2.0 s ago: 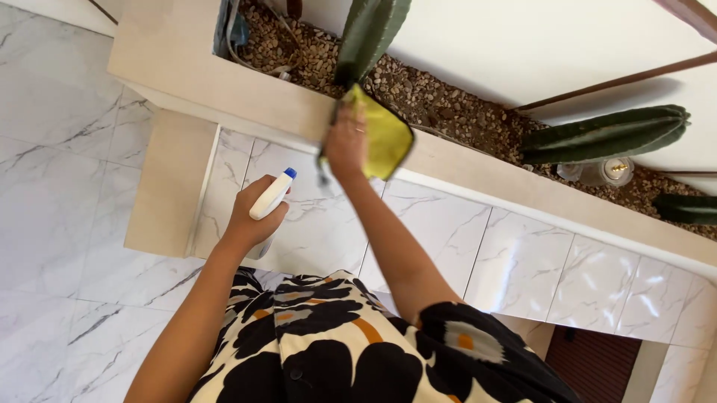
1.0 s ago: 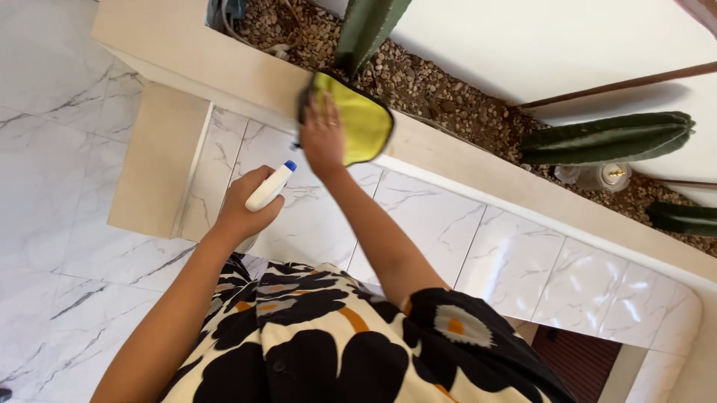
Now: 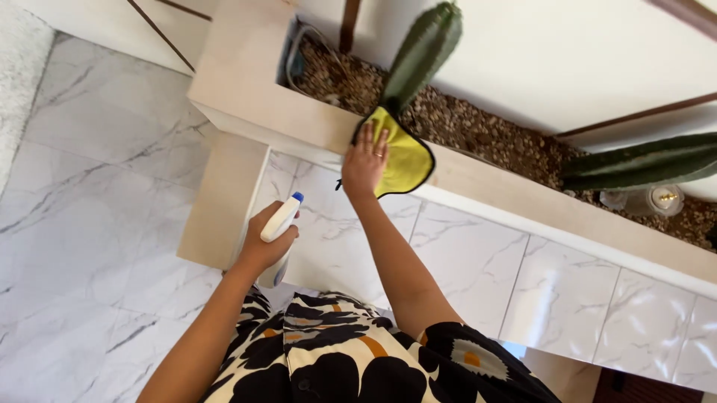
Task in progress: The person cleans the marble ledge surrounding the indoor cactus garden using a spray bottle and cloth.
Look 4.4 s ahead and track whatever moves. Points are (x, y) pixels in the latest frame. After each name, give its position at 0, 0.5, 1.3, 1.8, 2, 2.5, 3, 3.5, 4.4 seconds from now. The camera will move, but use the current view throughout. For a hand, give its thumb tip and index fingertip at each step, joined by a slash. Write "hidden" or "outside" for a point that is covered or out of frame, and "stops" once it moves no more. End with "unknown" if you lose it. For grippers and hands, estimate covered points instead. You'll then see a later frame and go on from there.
white spray bottle with blue nozzle: (280, 222) (186, 197) (309, 163) (281, 165) (246, 167) (198, 150) (215, 150) (209, 156) (185, 157)
yellow and grey cloth: (394, 157) (358, 151) (420, 171) (414, 167) (342, 141) (410, 165) (321, 129) (395, 173) (375, 161)
left hand: (295, 230)/(294, 217) (192, 207)/(194, 193) (316, 169)/(311, 164) (290, 174)/(293, 168) (252, 177)/(256, 169) (207, 165)/(213, 155) (221, 164)/(228, 156) (220, 172)/(228, 162) (199, 170)/(206, 161)
right hand: (352, 147)/(366, 124) (341, 143)/(357, 140) (391, 163)/(406, 151) (379, 147)/(394, 132) (305, 132)/(305, 97) (388, 150)/(403, 146) (297, 113)/(311, 93) (377, 166)/(393, 157) (341, 165)/(356, 153)

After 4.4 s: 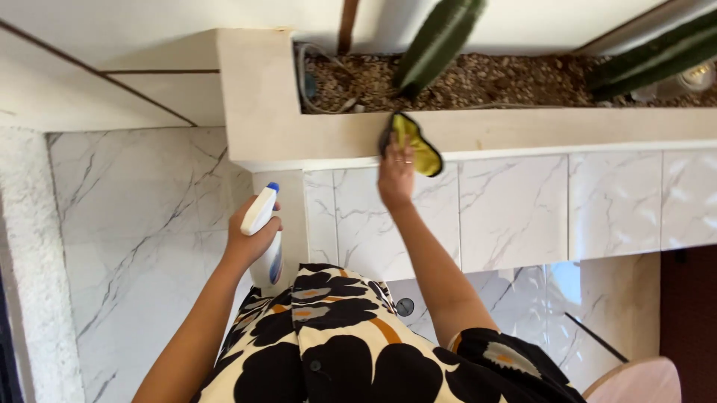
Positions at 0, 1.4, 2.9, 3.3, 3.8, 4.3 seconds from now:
white spray bottle with blue nozzle: (260, 214) (228, 149) (171, 197) (177, 188) (236, 89) (152, 144)
yellow and grey cloth: (411, 144) (314, 143) (263, 107) (260, 110) (272, 138) (251, 157)
left hand: (276, 220)/(278, 210) (240, 152)/(234, 147) (189, 201)/(187, 191) (193, 193)/(191, 180) (237, 96)/(230, 87) (163, 152)/(164, 141)
right hand: (381, 160)/(390, 143) (282, 167)/(280, 144) (266, 56)/(275, 33) (240, 83)/(236, 59) (259, 123)/(257, 100) (242, 163)/(238, 140)

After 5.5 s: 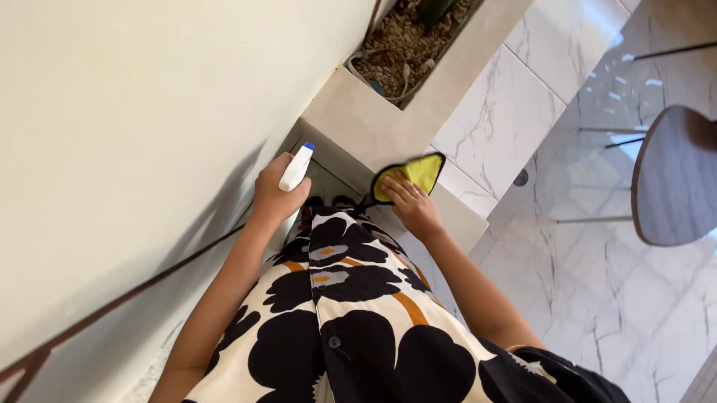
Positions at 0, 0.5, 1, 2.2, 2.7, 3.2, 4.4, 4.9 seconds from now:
white spray bottle with blue nozzle: (296, 170) (326, 116) (330, 103) (319, 116) (321, 114) (315, 118) (297, 143) (287, 155)
yellow and grey cloth: (408, 179) (412, 197) (414, 180) (337, 138) (332, 146) (326, 160) (333, 158) (341, 156)
left hand: (303, 179)/(300, 169) (333, 125)/(326, 121) (335, 110)/(327, 106) (327, 121)/(323, 116) (330, 119)/(325, 113) (326, 122)/(322, 114) (308, 147)/(306, 136) (298, 160)/(298, 148)
right hand: (395, 204)/(383, 184) (445, 183)/(432, 180) (437, 162)/(417, 167) (340, 74)/(342, 73) (331, 83)/(334, 82) (320, 97)/(322, 93) (312, 117)/(318, 103) (332, 111)/(333, 102)

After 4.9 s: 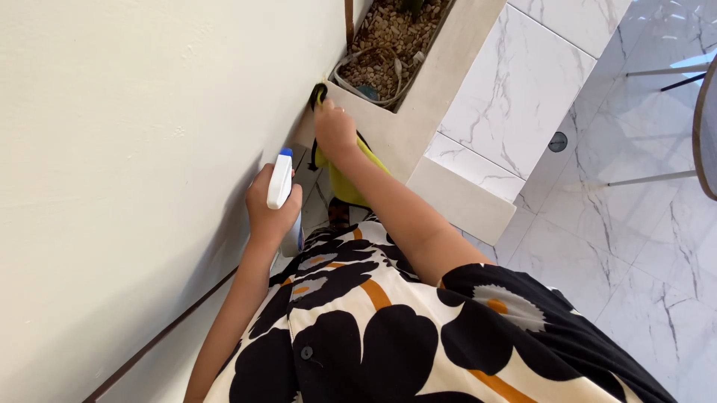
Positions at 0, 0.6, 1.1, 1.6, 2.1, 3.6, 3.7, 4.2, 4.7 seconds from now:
white spray bottle with blue nozzle: (280, 182) (274, 190) (270, 195) (264, 211) (285, 197) (296, 221) (314, 222) (399, 227) (437, 224)
yellow and grey cloth: (345, 162) (342, 160) (382, 179) (354, 149) (397, 185) (398, 188) (399, 197) (501, 289) (496, 281)
left hand: (292, 186)/(290, 174) (285, 195)/(284, 182) (282, 198)/(280, 184) (275, 212)/(274, 200) (296, 202)/(296, 190) (306, 228)/(311, 215) (324, 228)/(327, 217) (404, 235)/(401, 223) (439, 231)/(435, 223)
right hand: (329, 120)/(329, 110) (325, 128)/(325, 117) (431, 185)/(428, 179) (326, 106)/(331, 83) (375, 190)/(364, 171) (368, 189)/(369, 170) (411, 211)/(409, 203) (536, 315)/(520, 290) (527, 306)/(517, 289)

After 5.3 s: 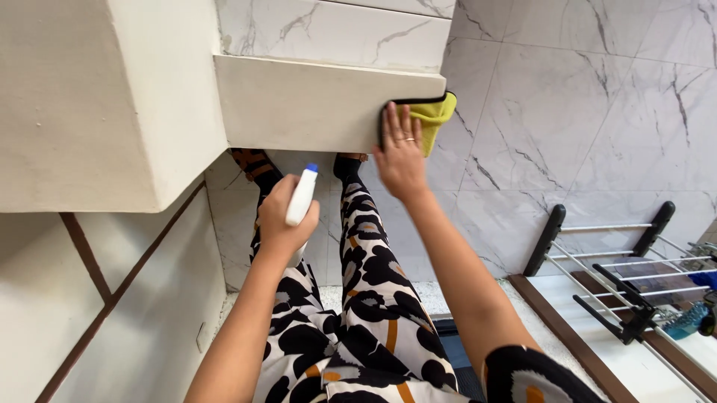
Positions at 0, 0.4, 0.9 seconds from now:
white spray bottle with blue nozzle: (301, 198) (243, 214) (241, 211)
yellow and grey cloth: (419, 123) (308, 97) (406, 121)
left hand: (311, 200)/(305, 188) (254, 212)/(251, 199) (251, 209)/(246, 200)
right hand: (374, 146)/(388, 109) (239, 146)/(230, 103) (351, 152)/(359, 115)

